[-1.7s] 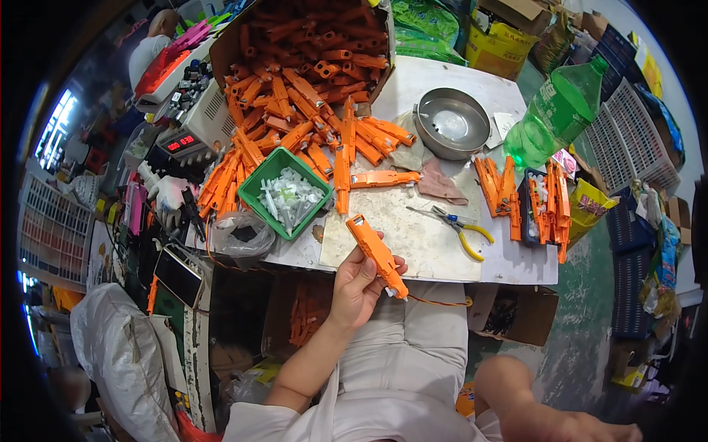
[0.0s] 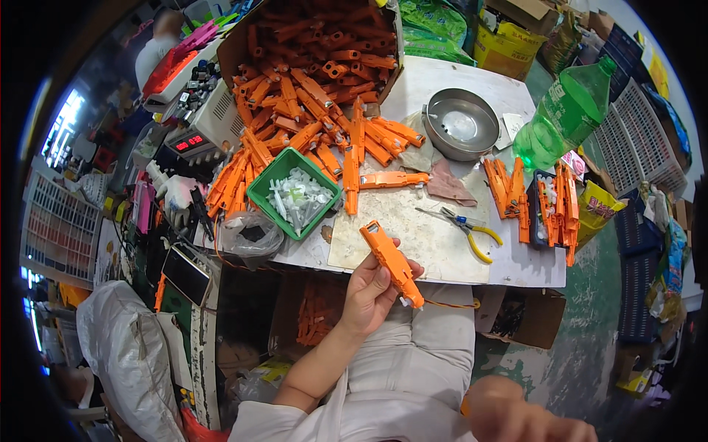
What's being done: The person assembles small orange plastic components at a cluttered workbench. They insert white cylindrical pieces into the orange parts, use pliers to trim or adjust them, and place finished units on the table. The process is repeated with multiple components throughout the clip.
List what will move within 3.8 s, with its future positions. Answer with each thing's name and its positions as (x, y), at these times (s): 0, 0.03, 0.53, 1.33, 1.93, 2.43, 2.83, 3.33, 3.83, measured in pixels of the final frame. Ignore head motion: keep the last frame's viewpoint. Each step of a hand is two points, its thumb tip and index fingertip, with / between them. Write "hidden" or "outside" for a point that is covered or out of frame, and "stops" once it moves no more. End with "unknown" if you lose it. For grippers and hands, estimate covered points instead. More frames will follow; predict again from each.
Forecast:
orange plastic housing half with inner mechanism: (391, 266) (397, 264) (396, 255) (406, 253) (398, 253) (399, 251) (410, 255) stops
orange plastic cover half: (391, 262) (397, 260) (396, 252) (410, 220) (413, 226) stops
left hand: (386, 271)/(397, 241) (388, 271)/(398, 240) (381, 266)/(360, 229) (374, 261)/(376, 239) (372, 261)/(376, 244) (386, 275)/(391, 259) (392, 266)/(396, 254) (390, 272)/(393, 257) (391, 283)/(395, 256)
right hand: outside outside/(542, 441) (411, 273)/(415, 248) (416, 243)/(423, 220) (402, 263)/(403, 254) (409, 266)/(411, 250) (412, 269)/(414, 248) (416, 268)/(419, 249) (442, 266)/(444, 255)

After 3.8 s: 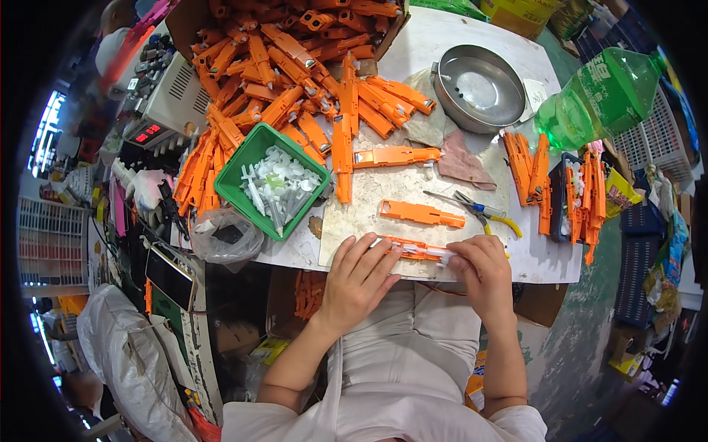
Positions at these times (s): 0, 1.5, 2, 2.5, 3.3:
small white cylindrical piece: (440, 255) (412, 277) hidden hidden hidden
left hand: (393, 277)/(398, 250) (403, 281)/(400, 276) (395, 277)/(398, 262) (402, 279)/(407, 257) (380, 251)/(384, 240)
right hand: (452, 261)/(455, 248) (418, 287)/(425, 277) (422, 257)/(427, 250) (421, 257)/(422, 240) (404, 266)/(408, 233)

